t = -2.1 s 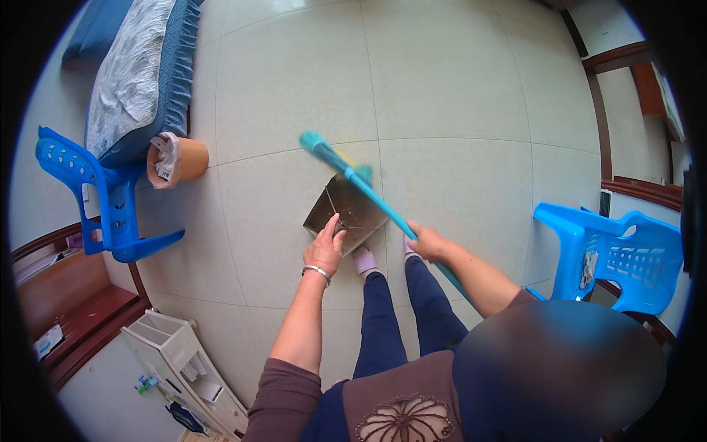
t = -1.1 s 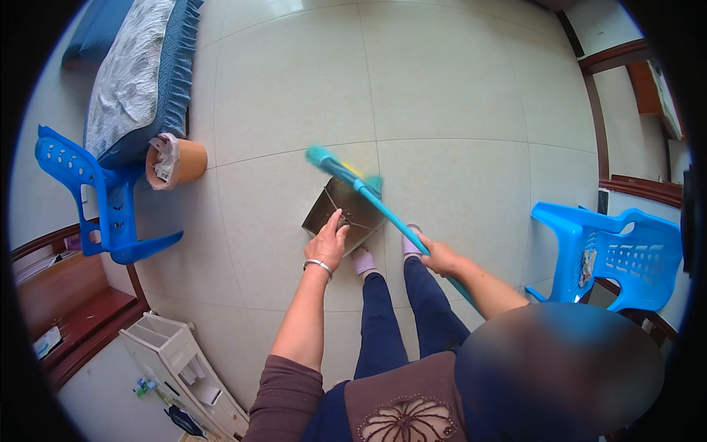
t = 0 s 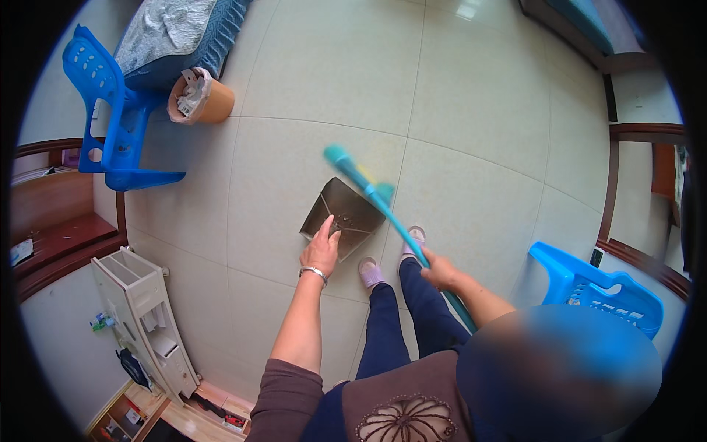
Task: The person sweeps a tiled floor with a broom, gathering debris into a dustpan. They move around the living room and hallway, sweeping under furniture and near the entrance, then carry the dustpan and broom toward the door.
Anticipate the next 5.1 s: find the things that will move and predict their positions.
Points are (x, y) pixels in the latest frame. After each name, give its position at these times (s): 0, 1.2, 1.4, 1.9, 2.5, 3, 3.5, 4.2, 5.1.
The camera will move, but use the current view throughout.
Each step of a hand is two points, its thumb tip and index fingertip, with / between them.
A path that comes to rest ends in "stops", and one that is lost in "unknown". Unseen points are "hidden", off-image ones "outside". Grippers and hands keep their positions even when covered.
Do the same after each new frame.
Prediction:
teal broom: (383, 208) (330, 230) (345, 189) (389, 206) (386, 227) (383, 241) (504, 201) (524, 181) (497, 98)
metal dustpan with long handle: (341, 218) (314, 247) (311, 243) (313, 248) (320, 250) (326, 252) (392, 203) (429, 184) (449, 156)
left hand: (339, 234)/(331, 216) (304, 267)/(293, 252) (307, 257)/(296, 243) (315, 270)/(307, 254) unknown
right hand: (428, 270)/(426, 247) (393, 273)/(382, 249) (407, 239)/(397, 213) (438, 266)/(434, 238) (431, 291)/(428, 264) (426, 304)/(424, 278) (505, 257)/(513, 237) (524, 237)/(530, 219) (506, 151)/(509, 133)

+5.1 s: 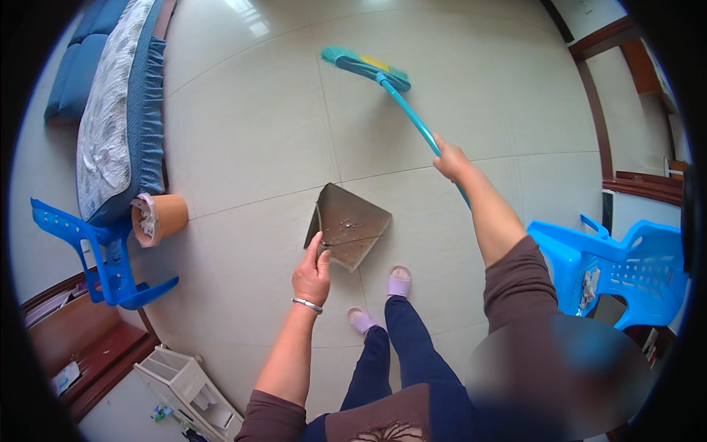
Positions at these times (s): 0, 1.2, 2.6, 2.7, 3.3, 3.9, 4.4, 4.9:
teal broom: (403, 105) (354, 176) (316, 332) (314, 308) (284, 286) (279, 323) (261, 343) (288, 374)
metal dustpan with long handle: (347, 227) (308, 287) (280, 344) (280, 344) (269, 352) (266, 359) (262, 375) (286, 395)
left hand: (328, 251)/(320, 231) (292, 314)/(283, 298) (282, 371)/(272, 359) (284, 371)/(274, 359) (278, 377)/(269, 367) (278, 381)/(268, 373) (281, 392)/(272, 384) (301, 411)/(292, 406)
right hand: (437, 166)/(437, 139) (404, 247)/(400, 216) (376, 373)/(369, 352) (376, 358)/(369, 333) (342, 323)/(331, 299) (328, 349)/(317, 327) (299, 356)/(289, 337) (309, 375)/(297, 363)

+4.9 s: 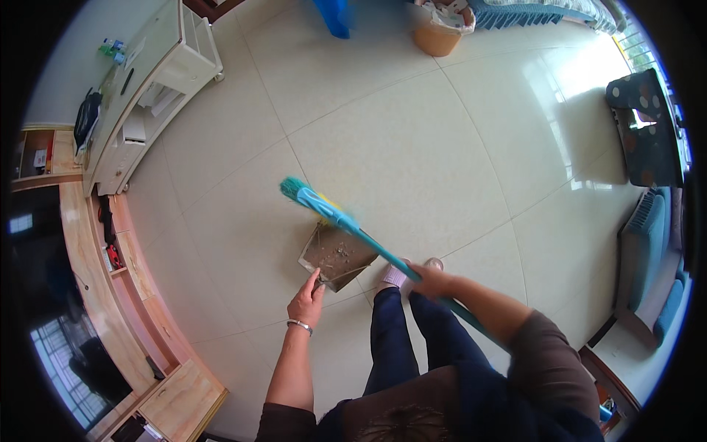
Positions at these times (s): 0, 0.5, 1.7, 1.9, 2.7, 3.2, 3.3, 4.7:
teal broom: (376, 245) (397, 238) (465, 287) (419, 319) (566, 265) (561, 224) (556, 216) (599, 198)
metal dustpan with long handle: (337, 253) (340, 253) (365, 309) (370, 308) (518, 284) (560, 217) (559, 210) (603, 184)
left hand: (323, 285)/(317, 267) (325, 279)/(318, 262) (351, 336)/(347, 319) (359, 339)/(356, 321) (503, 277)/(485, 271) (558, 218)/(550, 201) (557, 213)/(550, 194) (605, 194)/(598, 184)
right hand: (414, 281)/(406, 255) (433, 282)/(428, 261) (465, 337)/(470, 316) (439, 369)/(439, 349) (539, 332)/(551, 313) (554, 267)/(555, 255) (557, 273)/(554, 258) (593, 229)/(594, 223)

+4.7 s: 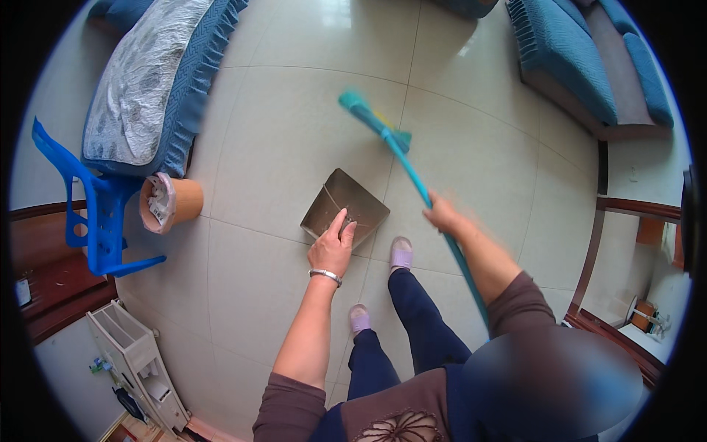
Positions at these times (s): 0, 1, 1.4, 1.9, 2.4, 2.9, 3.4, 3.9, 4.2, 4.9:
teal broom: (404, 161) (367, 161) (377, 122) (424, 134) (403, 173) (430, 99) (392, 44) (400, 73) (435, 51) (406, 27)
metal dustpan with long handle: (345, 209) (348, 177) (350, 175) (349, 178) (353, 188) (379, 130) (394, 81) (385, 76) (390, 71) (394, 35)
left hand: (354, 225)/(344, 213) (368, 197)/(351, 210) (369, 196)/(355, 203) (371, 194)/(351, 186) (364, 208)/(347, 210) (381, 135)/(361, 137) (391, 84)/(375, 90) (392, 78)/(376, 84) (394, 73)/(378, 78) (395, 30)/(380, 37)
right hand: (426, 215)/(428, 196) (427, 212)/(417, 193) (410, 160)/(404, 146) (456, 198)/(457, 177) (448, 244)/(445, 219) (455, 149)/(454, 132) (430, 82)/(422, 71) (456, 101)/(447, 93) (460, 79)/(457, 69) (450, 61)/(441, 47)

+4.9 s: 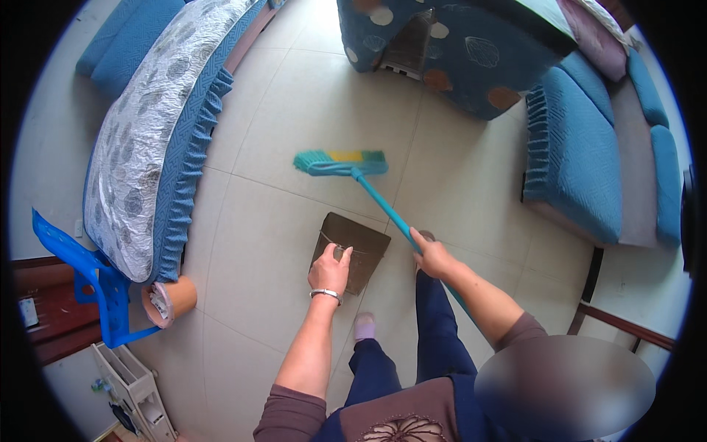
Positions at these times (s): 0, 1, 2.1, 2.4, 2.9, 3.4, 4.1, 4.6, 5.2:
teal broom: (380, 200) (436, 113) (465, 79) (464, 78) (470, 92) (461, 88) (461, 106) (444, 114) (453, 132)
metal dustpan with long handle: (351, 251) (397, 117) (397, 100) (409, 94) (406, 92) (409, 91) (414, 93) (402, 105) (397, 113)
left hand: (351, 250)/(336, 249) (416, 119)/(402, 124) (432, 110)/(421, 110) (441, 100)/(429, 101) (443, 99)/(431, 100) (442, 101)/(430, 101) (438, 102)/(425, 103) (419, 123)/(406, 124) (408, 127)/(395, 126)
right hand: (419, 258)/(415, 232) (452, 137)/(450, 126) (476, 102)/(476, 86) (485, 105)/(483, 91) (505, 141)/(502, 120) (475, 122)/(477, 104) (490, 145)/(486, 127) (467, 149)/(466, 134) (472, 162)/(473, 152)

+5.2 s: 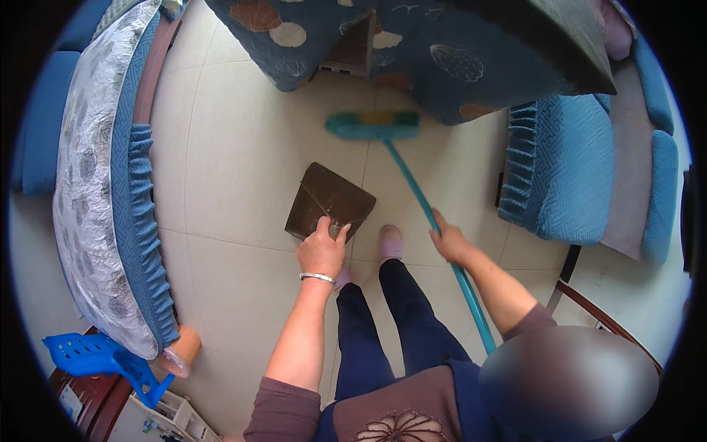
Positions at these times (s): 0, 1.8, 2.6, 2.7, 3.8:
teal broom: (411, 182) (358, 254) (377, 220) (368, 254) (370, 254)
metal dustpan with long handle: (330, 204) (302, 242) (298, 238) (298, 240) (307, 235)
left hand: (346, 227)/(329, 226) (300, 267)/(280, 253) (306, 261)/(284, 247) (305, 263)/(283, 248) (313, 257)/(292, 246)
right hand: (433, 230)/(436, 207) (414, 308)/(405, 280) (418, 292)/(415, 264) (414, 311)/(408, 284) (416, 315)/(412, 288)

